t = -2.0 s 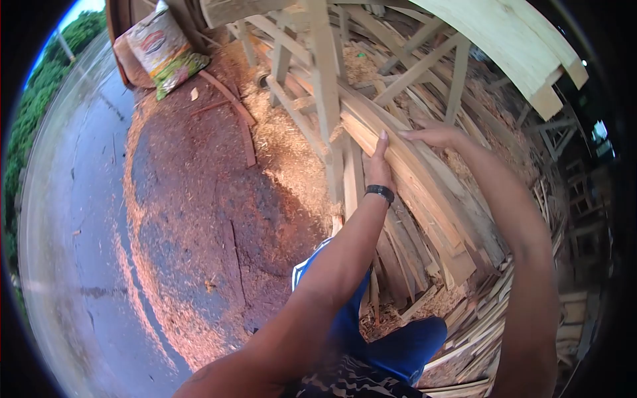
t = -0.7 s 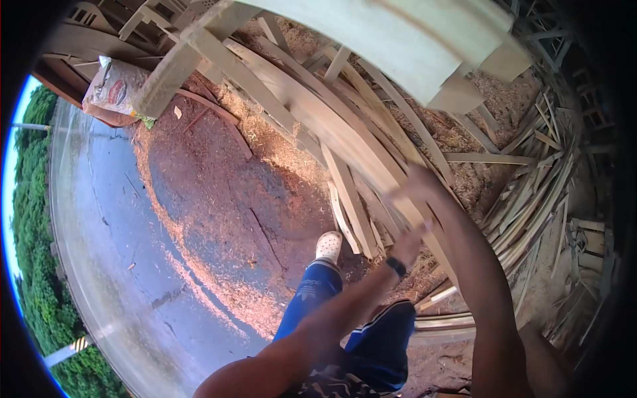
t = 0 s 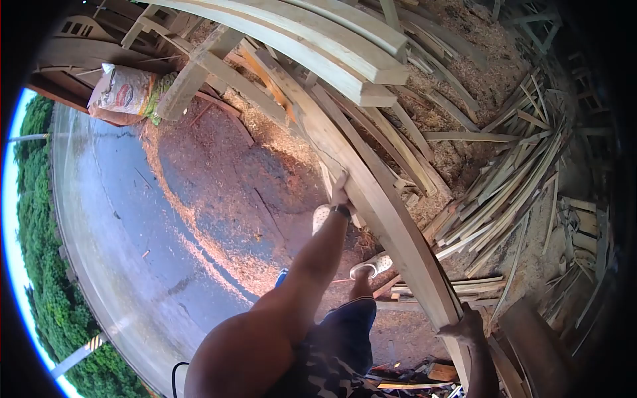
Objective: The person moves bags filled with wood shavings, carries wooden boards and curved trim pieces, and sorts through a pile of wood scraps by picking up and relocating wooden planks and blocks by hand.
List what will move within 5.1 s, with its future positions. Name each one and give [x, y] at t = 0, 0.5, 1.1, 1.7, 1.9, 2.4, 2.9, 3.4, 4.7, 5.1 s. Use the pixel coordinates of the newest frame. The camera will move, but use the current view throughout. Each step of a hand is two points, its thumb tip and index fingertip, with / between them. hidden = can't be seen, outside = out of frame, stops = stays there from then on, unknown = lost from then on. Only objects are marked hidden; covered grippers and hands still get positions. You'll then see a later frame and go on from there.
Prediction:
bundle of long wooden strips: [373, 204] [434, 272] [435, 263] [464, 386] outside hidden hidden hidden [460, 382] [477, 390]
left hand: [339, 173]/[358, 171] [415, 253]/[428, 248] [444, 281]/[451, 275] [485, 365]/[484, 367] [486, 383]/[482, 380] outside unknown
right hand: [442, 334]/[460, 307] [457, 341]/[486, 307] [442, 340]/[478, 297] outside/[477, 372] outside/[481, 386] unknown

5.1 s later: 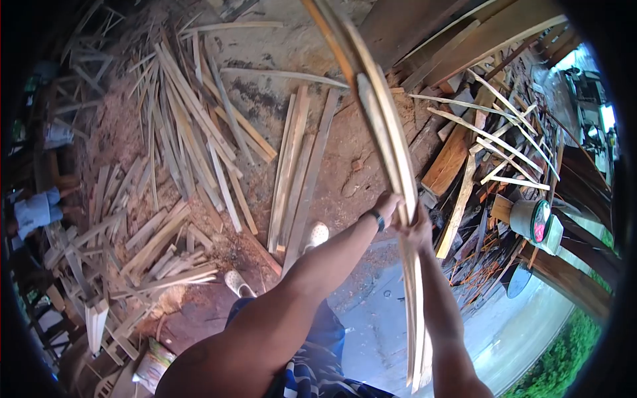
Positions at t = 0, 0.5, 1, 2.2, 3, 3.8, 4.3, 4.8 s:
bundle of long wooden strips: [396, 174] [373, 153] [373, 180] stops
left hand: [403, 202]/[402, 192] [300, 260]/[298, 251] [235, 317]/[235, 316] [141, 352]/[139, 349] [113, 333]/[112, 332] [121, 332]/[116, 326] stops
right hand: [394, 225]/[420, 193] [354, 210]/[370, 185] [290, 282]/[298, 267] [176, 305]/[181, 300] [151, 314]/[155, 310] [164, 293]/[164, 285] [164, 280]/[161, 274] [184, 288]/[185, 284]

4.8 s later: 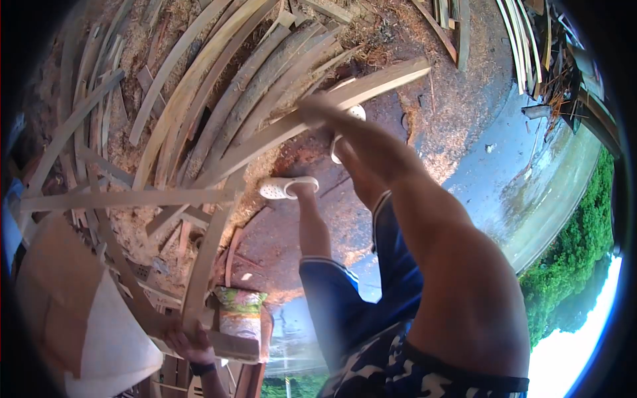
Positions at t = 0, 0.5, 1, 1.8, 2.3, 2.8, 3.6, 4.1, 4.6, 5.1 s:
long pale wooden plank: [289, 127] [306, 83] [352, 50] [384, 77] [471, 67] hidden hidden hidden hidden hidden
weathered gray wooden slat: [244, 85] [244, 85] [244, 85] [244, 85] [244, 85] [244, 85] [244, 85] [244, 85] [238, 102] [224, 124]
left hand: [198, 327]/[177, 322] [199, 331]/[180, 326] [198, 333]/[178, 327] [256, 270]/[232, 252] [243, 187]/[238, 185] [337, 109]/[327, 112] [299, 125]/[281, 130] [243, 107]/[249, 112] [235, 93]/[241, 90] [251, 87]/[251, 89]
right hand: [312, 120]/[308, 113] [348, 84]/[334, 68] [431, 29]/[422, 18] [465, 191]/[462, 160] [484, 174]/[495, 160] unknown

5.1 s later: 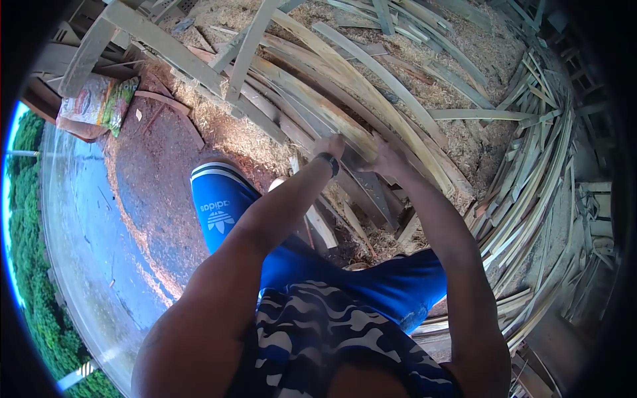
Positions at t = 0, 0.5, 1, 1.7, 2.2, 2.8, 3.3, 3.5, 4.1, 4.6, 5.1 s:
weathered gray wooden slat: [314, 104] [330, 108] [333, 110] [360, 123] [410, 133] [458, 369] hidden hidden hidden hidden hidden
short narrow brown wooden slats: [323, 129] [325, 136] [324, 138] [348, 145] [367, 148] hidden hidden hidden [414, 220] [408, 149] [487, 186]
left hand: [342, 140]/[337, 141] [354, 128]/[364, 138] [347, 123]/[366, 138] [371, 147]/[376, 144] [367, 150]/[369, 147] [396, 159]/[398, 160] unknown
right hand: [364, 170]/[378, 137] [373, 151]/[381, 143] [375, 159]/[375, 144] [418, 165]/[423, 165] [490, 225]/[500, 207] [372, 360]/[370, 361] unknown

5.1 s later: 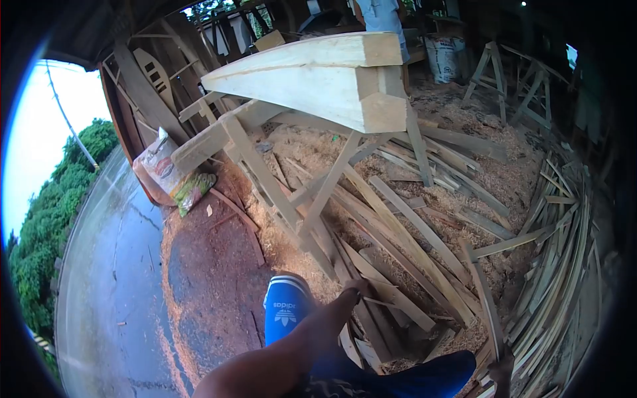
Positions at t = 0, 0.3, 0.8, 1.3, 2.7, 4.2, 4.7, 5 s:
short narrow brown wooden slats: [486, 303] [502, 308] [496, 312] [452, 265] hidden hidden hidden hidden
bunch of yellow and brown boards: [348, 281] [350, 288] [351, 284] [352, 283] [371, 280] [373, 279] [370, 264] [386, 263]
left hand: [368, 286]/[363, 286] [354, 284]/[353, 287] [356, 278]/[344, 287] [363, 280]/[346, 281] [371, 272]/[376, 271] [384, 280]/[387, 280] [390, 275]/[403, 276] [426, 290]/[431, 290]
right hand: [492, 364]/[501, 346] [493, 371]/[501, 355] [498, 378]/[507, 358] [484, 325]/[489, 297] [391, 266]/[401, 253] [419, 277]/[425, 266] [405, 293]/[414, 273] [408, 280]/[418, 265]

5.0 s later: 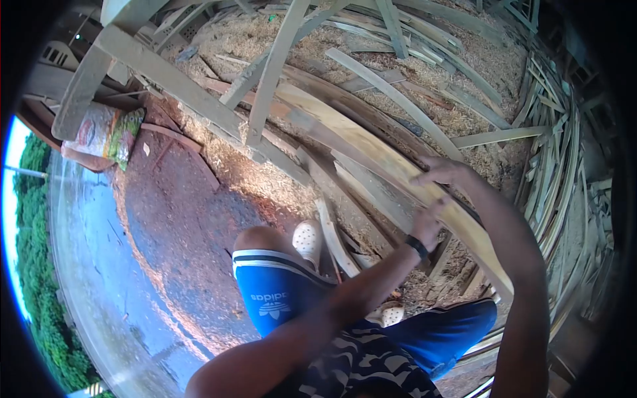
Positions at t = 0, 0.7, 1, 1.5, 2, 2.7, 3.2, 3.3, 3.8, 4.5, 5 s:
bunch of yellow and brown boards: [393, 169] [449, 210] [450, 223] [458, 245] [507, 342] [506, 328] [505, 320] stops
long thin wooden strip: hidden [369, 160] [388, 177] [467, 227] [465, 226] [521, 247] [509, 236] [507, 234] [514, 237] hidden [489, 393]
left hand: [443, 199]/[446, 196] [423, 188]/[436, 190] [429, 189]/[435, 195] [448, 201]/[453, 205] [445, 202]/[451, 207] [521, 261]/[526, 270] [565, 302]/[560, 306] [556, 305]/[552, 300] [462, 204]/[470, 186] [465, 197]/[467, 187] [370, 195]/[364, 196]
right hand: [416, 184]/[421, 159] [500, 261]/[492, 239] [496, 278]/[495, 247] [491, 298]/[508, 268] [514, 356]/[525, 352] [512, 320]/[516, 316] [495, 219]/[488, 208] [503, 217]/[496, 213] [555, 284]/[552, 271] unknown

